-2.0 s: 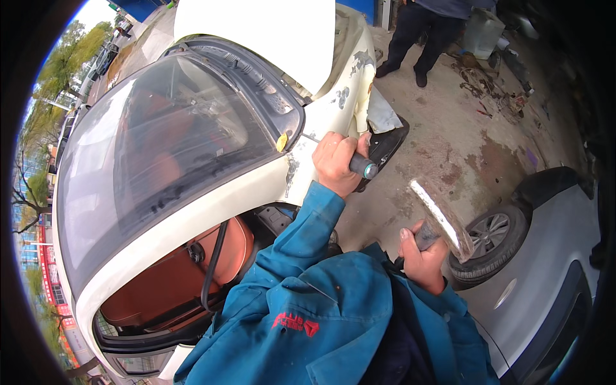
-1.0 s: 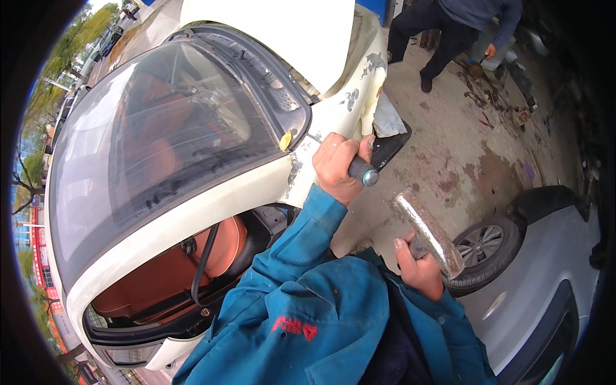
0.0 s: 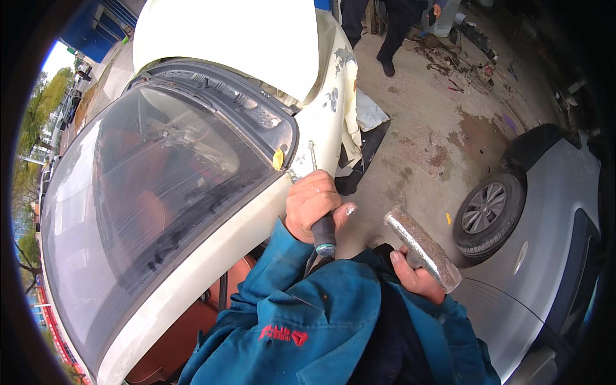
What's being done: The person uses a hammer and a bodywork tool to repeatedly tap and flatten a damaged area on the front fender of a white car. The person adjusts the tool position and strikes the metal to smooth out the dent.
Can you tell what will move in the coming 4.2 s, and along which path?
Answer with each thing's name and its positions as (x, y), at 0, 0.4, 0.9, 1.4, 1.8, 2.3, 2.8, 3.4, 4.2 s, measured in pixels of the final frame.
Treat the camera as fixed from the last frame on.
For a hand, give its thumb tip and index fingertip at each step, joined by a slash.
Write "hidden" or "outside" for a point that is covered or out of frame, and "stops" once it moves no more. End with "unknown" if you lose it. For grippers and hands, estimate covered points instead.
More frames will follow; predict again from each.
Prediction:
screwdriver with black and teal handle: (322, 226) (317, 219) (324, 216) (324, 222) (330, 209) (250, 120) (254, 79) (257, 68) (268, 59)
metal body hammer: (420, 254) (350, 291) (351, 304) (395, 276) (419, 232) (450, 177) (446, 101) (384, 46) outside
left hand: (355, 203)/(338, 204) (350, 200)/(323, 207) (349, 197)/(328, 205) (350, 200)/(329, 210) (357, 178)/(342, 188) (260, 84)/(266, 108) (266, 50)/(273, 69) (269, 51)/(271, 63) (277, 44)/(279, 58)
right hand: (388, 258)/(396, 247) (343, 283)/(357, 277) (338, 292)/(353, 285) (363, 275)/(370, 272) (393, 243)/(399, 240) (431, 197)/(437, 201) (428, 124)/(436, 132) (399, 61)/(385, 57) outside

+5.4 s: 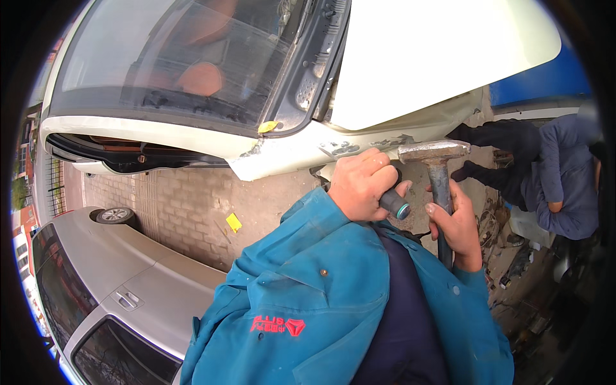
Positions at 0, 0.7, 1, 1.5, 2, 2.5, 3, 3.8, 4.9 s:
screwdriver with black and teal handle: (387, 197) (394, 183) (390, 179) (385, 171) (398, 166) (392, 160) (384, 161) (356, 145) (376, 153)
metal body hammer: (437, 168) (431, 182) (428, 181) (461, 205) (456, 204) (453, 203) (455, 198) (458, 193) (495, 213)
left hand: (404, 185)/(384, 184) (405, 172)/(388, 173) (402, 168)/(385, 168) (392, 160)/(378, 162) (405, 149)/(394, 158) (401, 149)/(390, 155) (396, 154)/(381, 158) (370, 133)/(362, 142) (384, 141)/(375, 148)
right hand: (428, 205)/(427, 190) (421, 218)/(423, 201) (418, 220)/(421, 202) (432, 228)/(439, 216) (433, 217)/(440, 209) (435, 218)/(441, 210) (432, 214)/(438, 206) (432, 204)/(434, 200) (448, 209)/(454, 206)

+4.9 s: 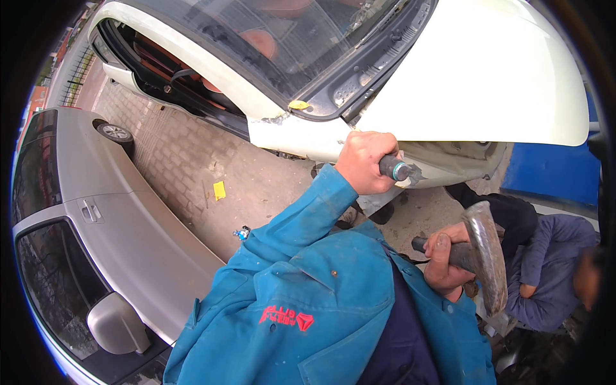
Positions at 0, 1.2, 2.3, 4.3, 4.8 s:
screwdriver with black and teal handle: (387, 165) (396, 174) (387, 183) (388, 166) (387, 164)
metal body hammer: (476, 257) (456, 235) (453, 236) (460, 233) (477, 239)
left hand: (398, 158)/(388, 159) (403, 170)/(394, 168) (391, 176)/(386, 175) (392, 166)/(389, 159) (394, 158)/(387, 157)
right hand: (434, 238)/(440, 238) (429, 225)/(431, 225) (425, 233)/(428, 240) (429, 231)/(433, 232) (441, 226)/(448, 226)

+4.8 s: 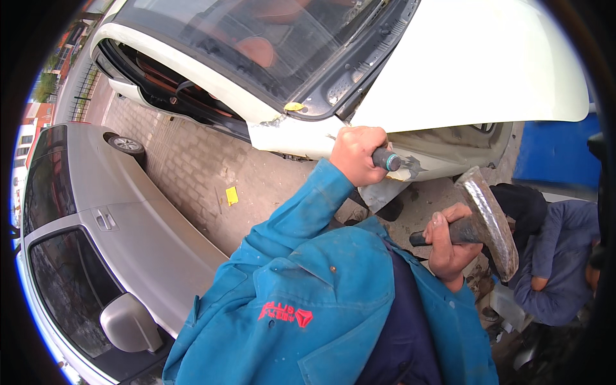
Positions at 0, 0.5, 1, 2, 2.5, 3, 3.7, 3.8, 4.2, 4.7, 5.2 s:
screwdriver with black and teal handle: (380, 157) (379, 158) (386, 178) (309, 208) (306, 203) (303, 205) (299, 210) (299, 211) (303, 210) (299, 219) (314, 215)
metal body hammer: (476, 228) (477, 235) (454, 214) (325, 292) (285, 288) (282, 303) (303, 276) (303, 277) (286, 295) (300, 275) (314, 275)
left hand: (387, 151)/(379, 149) (385, 152)/(377, 151) (389, 175)/(384, 170) (329, 209)/(315, 194) (326, 199)/(313, 193) (323, 203)/(309, 197) (317, 209)/(305, 202) (318, 209)/(307, 202) (321, 207)/(310, 200) (312, 218)/(306, 208) (323, 216)/(319, 206)
right hand: (438, 216)/(444, 216) (428, 213)/(433, 214) (421, 216)/(425, 223) (312, 263)/(326, 261) (282, 256)/(298, 263) (280, 262)/(292, 271) (295, 253)/(305, 259) (296, 253)/(306, 258) (288, 255)/(299, 261) (296, 253)/(302, 261) (300, 254)/(309, 256)

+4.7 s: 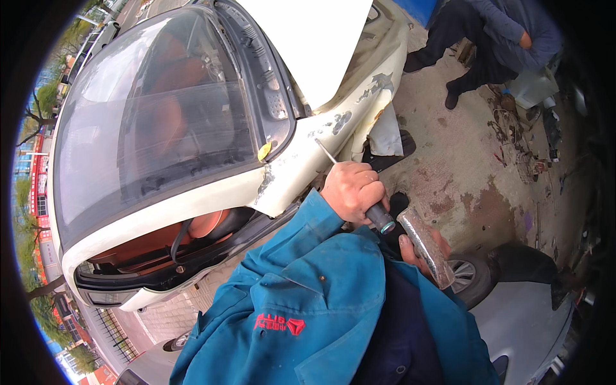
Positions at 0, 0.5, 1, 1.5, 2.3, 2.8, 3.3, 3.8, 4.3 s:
screwdriver with black and teal handle: (374, 211) (379, 192) (381, 200) (376, 204) (382, 198) (390, 199) (420, 155) (421, 131) (399, 119)
metal body hammer: (424, 248) (431, 236) (432, 234) (436, 222) (435, 205) (438, 205) (445, 162) (448, 125) (454, 131)
left hand: (380, 198)/(368, 195) (385, 185)/(374, 180) (392, 188)/(377, 181) (388, 189)/(371, 182) (395, 172)/(370, 179) (393, 193)/(383, 177) (414, 164)/(406, 142) (414, 138)/(405, 128) (395, 114)/(388, 115)
right hand: (402, 240)/(413, 238) (403, 238)/(411, 231) (403, 232)/(409, 227) (411, 229)/(416, 223) (412, 214)/(414, 208) (409, 214)/(409, 205) (425, 204)/(425, 189) (443, 145)/(448, 148) (443, 148)/(444, 145)

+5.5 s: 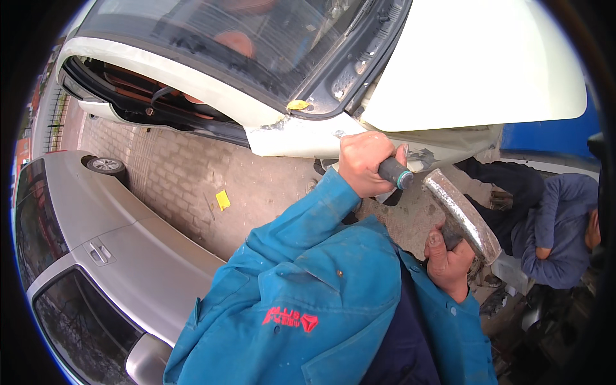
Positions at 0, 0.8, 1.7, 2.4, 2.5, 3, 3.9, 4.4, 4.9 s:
screwdriver with black and teal handle: (388, 168) (402, 171) (407, 157) (411, 168) (410, 170) (404, 169) (403, 176) stops
metal body hammer: (458, 222) (484, 227) (494, 228) (481, 213) (484, 218) (475, 235) (463, 228) (459, 232) (475, 244)
left hand: (403, 150)/(388, 160) (413, 151)/(397, 161) (413, 138)/(397, 149) (419, 150)/(403, 159) (418, 155)/(405, 160) (409, 166)/(406, 162) (407, 166)/(401, 166) stops
right hand: (428, 236)/(436, 218) (456, 234)/(449, 229) (449, 222)/(449, 214) (457, 222)/(449, 219) (458, 226)/(449, 220) (450, 237)/(448, 226) (438, 234)/(436, 226) stops

